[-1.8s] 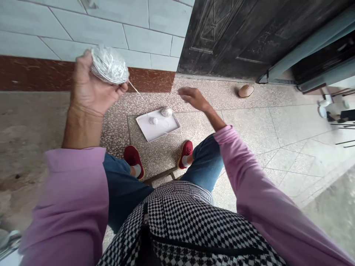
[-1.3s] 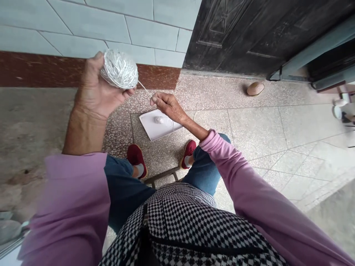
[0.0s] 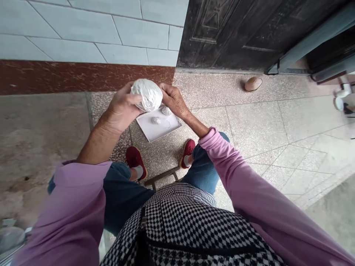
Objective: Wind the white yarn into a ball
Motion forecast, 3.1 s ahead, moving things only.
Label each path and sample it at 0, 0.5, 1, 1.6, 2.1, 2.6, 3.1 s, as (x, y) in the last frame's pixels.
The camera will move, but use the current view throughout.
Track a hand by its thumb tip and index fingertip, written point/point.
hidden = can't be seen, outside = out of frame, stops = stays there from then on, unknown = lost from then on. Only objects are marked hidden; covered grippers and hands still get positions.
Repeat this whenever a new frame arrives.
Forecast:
large white yarn ball: (147, 95) (149, 102) (154, 105) (130, 83) (157, 110) (153, 106) (126, 88)
left hand: (143, 99)/(141, 87) (149, 108)/(145, 91) (156, 112)/(154, 99) (131, 87)/(128, 80) (156, 116)/(159, 104) (152, 108)/(155, 96) (118, 74)/(126, 83)
right hand: (140, 86)/(159, 98) (140, 92)/(156, 100) (147, 84)/(165, 93) (128, 107)/(149, 113) (141, 85)/(167, 93) (138, 83)/(165, 94) (136, 113)/(146, 118)

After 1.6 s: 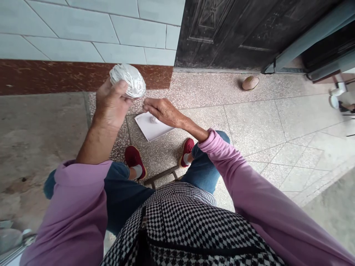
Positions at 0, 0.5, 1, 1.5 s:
large white yarn ball: (128, 81) (155, 108) (151, 103) (124, 86)
left hand: (129, 84)/(126, 79) (154, 113)/(157, 102) (150, 105)/(153, 94) (116, 71)/(124, 82)
right hand: (127, 104)/(148, 111) (139, 82)/(165, 90) (137, 81)/(163, 91) (134, 111)/(145, 116)

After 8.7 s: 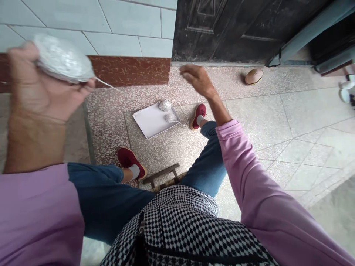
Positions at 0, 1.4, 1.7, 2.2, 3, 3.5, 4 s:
large white yarn ball: (63, 59) (146, 101) (130, 86) (128, 90) (143, 97) (124, 88) (146, 104)
left hand: (36, 54)/(50, 45) (147, 103)/(146, 96) (124, 83)/(127, 82) (138, 96)/(123, 81) (141, 102)/(140, 86) (138, 101)/(120, 76) (153, 112)/(151, 91)
right hand: (177, 74)/(175, 75) (125, 74)/(152, 87) (124, 78)/(151, 91) (122, 83)/(145, 98) (129, 78)/(154, 94) (125, 91)/(146, 101) (131, 81)/(156, 90)

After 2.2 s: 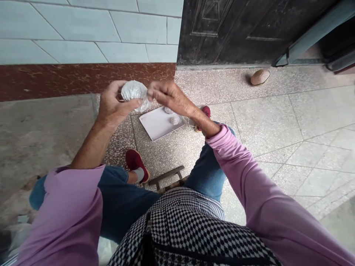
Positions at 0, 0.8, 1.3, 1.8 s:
large white yarn ball: (135, 95) (150, 101) (132, 93) (152, 108)
left hand: (145, 100)/(130, 86) (148, 107)/(146, 91) (144, 105)/(128, 82) (159, 115)/(157, 95)
right hand: (131, 89)/(151, 102) (136, 83)/(160, 97) (133, 96)/(152, 104) (138, 86)/(162, 94)

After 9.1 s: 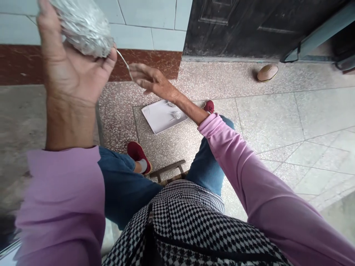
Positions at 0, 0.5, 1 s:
large white yarn ball: (82, 26) (118, 62) (150, 92)
left hand: (51, 14)/(89, 39) (131, 63)/(107, 46) (150, 88)/(154, 82)
right hand: (132, 87)/(121, 74) (122, 92)/(143, 108) (146, 56)/(163, 78)

